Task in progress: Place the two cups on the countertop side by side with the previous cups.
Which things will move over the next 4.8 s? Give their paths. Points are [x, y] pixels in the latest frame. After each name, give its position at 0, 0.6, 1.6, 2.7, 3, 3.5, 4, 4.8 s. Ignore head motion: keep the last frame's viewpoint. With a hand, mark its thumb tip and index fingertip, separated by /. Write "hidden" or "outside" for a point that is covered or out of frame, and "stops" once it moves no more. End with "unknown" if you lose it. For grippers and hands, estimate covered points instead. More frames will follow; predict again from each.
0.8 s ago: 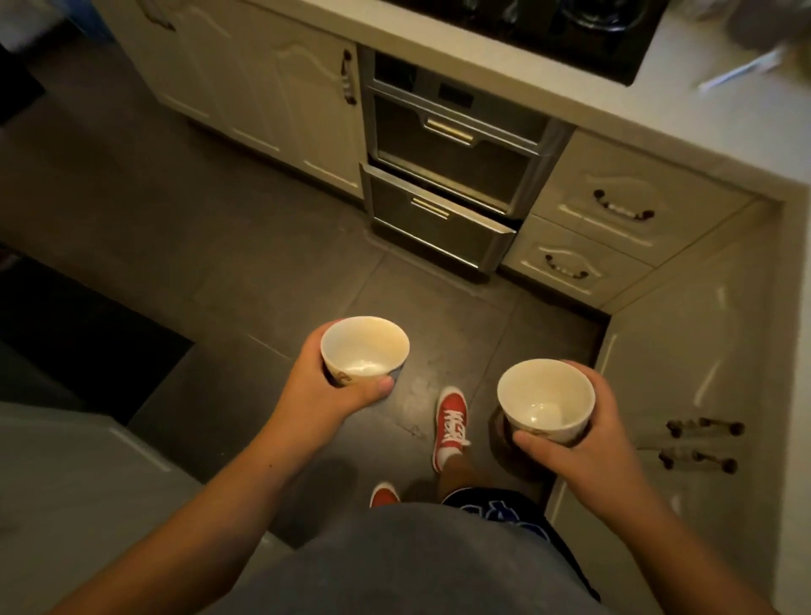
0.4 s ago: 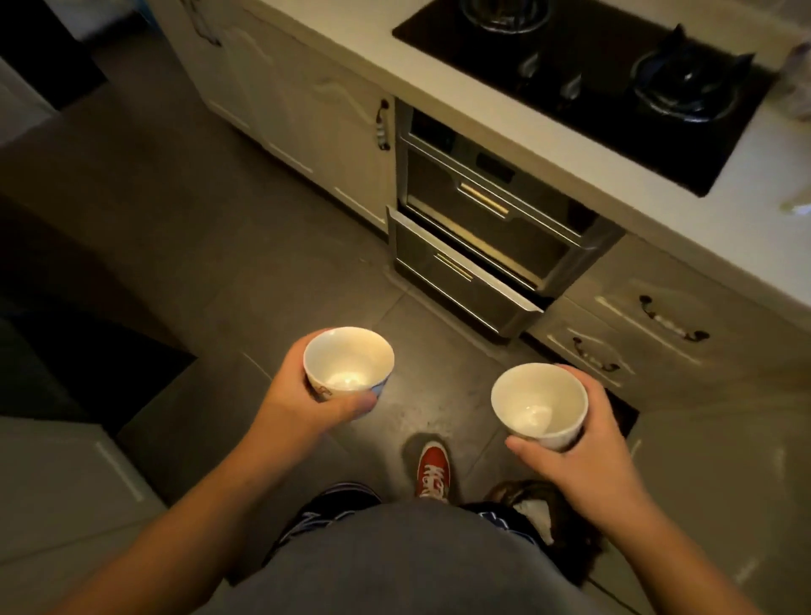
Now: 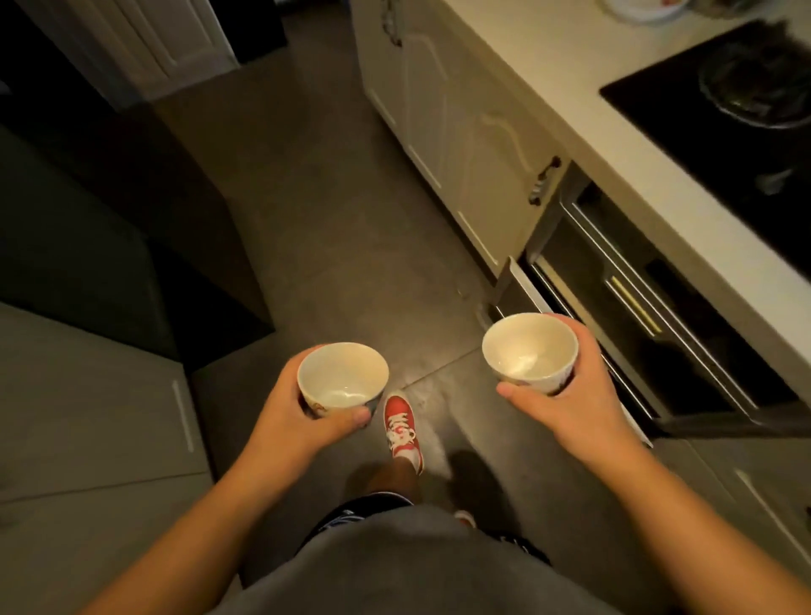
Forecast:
small white cup with blue pattern: [342, 379] [362, 136] outside outside outside outside outside outside
wider white ceramic cup: [530, 353] [516, 163] outside outside outside outside outside outside
left hand: [366, 416]/[337, 350] [381, 148]/[360, 121] outside outside outside outside outside outside
right hand: [499, 393]/[544, 314] [488, 199]/[527, 133] outside outside outside outside outside outside

